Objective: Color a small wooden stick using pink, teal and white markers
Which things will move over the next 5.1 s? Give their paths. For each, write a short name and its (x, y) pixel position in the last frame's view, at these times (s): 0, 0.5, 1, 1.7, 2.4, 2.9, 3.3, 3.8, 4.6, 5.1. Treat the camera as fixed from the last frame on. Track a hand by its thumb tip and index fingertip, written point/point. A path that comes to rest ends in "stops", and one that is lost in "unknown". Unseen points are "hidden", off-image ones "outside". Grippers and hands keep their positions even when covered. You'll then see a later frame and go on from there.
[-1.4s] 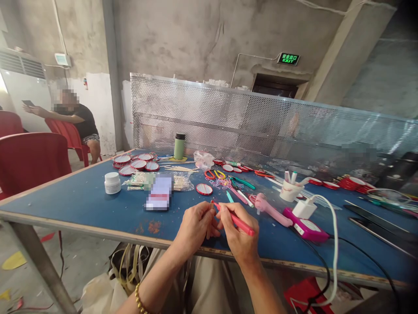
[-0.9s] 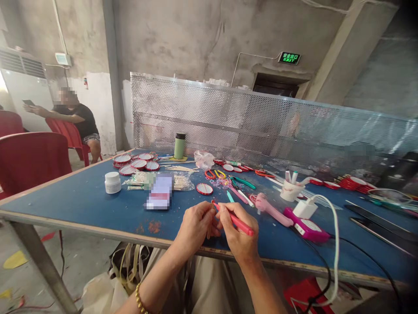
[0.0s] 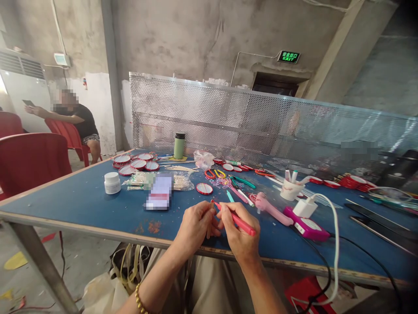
pink marker: (236, 219) (235, 219) (235, 219) (235, 218) (234, 218) (241, 219) (260, 206) (258, 208) (235, 204) (237, 206)
small wooden stick: (210, 220) (210, 220) (210, 219) (211, 219) (210, 219) (209, 221) (213, 208) (214, 209) (211, 212) (208, 212)
left hand: (218, 208)/(215, 220) (218, 208)/(215, 220) (219, 208)/(215, 219) (218, 208)/(215, 220) (218, 207)/(215, 219) (218, 210)/(217, 215) (223, 201)/(221, 205) (221, 203)/(220, 205) (216, 205)/(218, 211) (215, 204)/(215, 210)
right hand: (224, 206)/(220, 213) (223, 206)/(220, 214) (223, 206)/(221, 214) (223, 206)/(220, 213) (223, 206)/(220, 212) (229, 205)/(223, 203) (246, 193)/(238, 192) (243, 198)/(238, 199) (223, 195)/(216, 198) (227, 194)/(220, 195)

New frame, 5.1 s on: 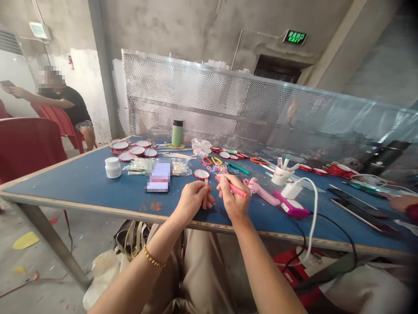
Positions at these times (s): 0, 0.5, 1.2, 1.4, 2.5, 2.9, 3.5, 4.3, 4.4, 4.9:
left hand: (212, 186)/(212, 192) (215, 185)/(215, 189) (216, 188)/(216, 196) stops
right hand: (224, 177)/(217, 178) (221, 182)/(216, 185) (222, 183)/(218, 190) stops

